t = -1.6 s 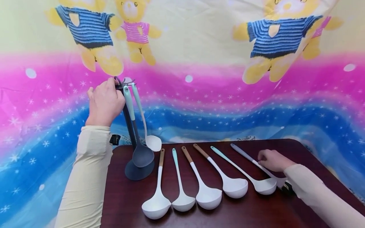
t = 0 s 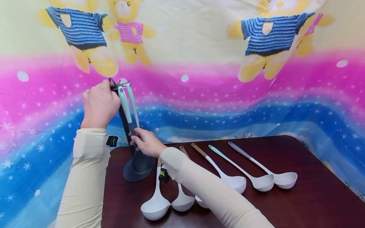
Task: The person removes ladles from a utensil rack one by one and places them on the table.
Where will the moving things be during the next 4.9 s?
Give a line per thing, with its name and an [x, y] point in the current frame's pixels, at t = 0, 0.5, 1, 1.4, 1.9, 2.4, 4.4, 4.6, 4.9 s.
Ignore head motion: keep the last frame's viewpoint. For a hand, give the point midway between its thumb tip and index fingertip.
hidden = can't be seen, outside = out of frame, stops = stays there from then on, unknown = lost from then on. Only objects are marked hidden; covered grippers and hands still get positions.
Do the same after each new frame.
dark gray ladle with mint handle: [133, 132] [138, 131] [143, 132] [150, 131] [175, 127] [224, 129] hidden [274, 156] [276, 158]
right hand: [131, 136] [137, 138] [143, 139] [150, 140] [175, 133] [225, 134] unknown

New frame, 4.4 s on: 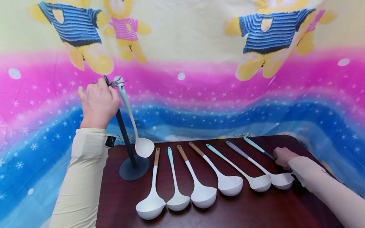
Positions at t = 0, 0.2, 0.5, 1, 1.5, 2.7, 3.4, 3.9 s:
white ladle with mint handle: [133, 122] [133, 122] [133, 122] [133, 122] [118, 128] [148, 127] [232, 126] hidden

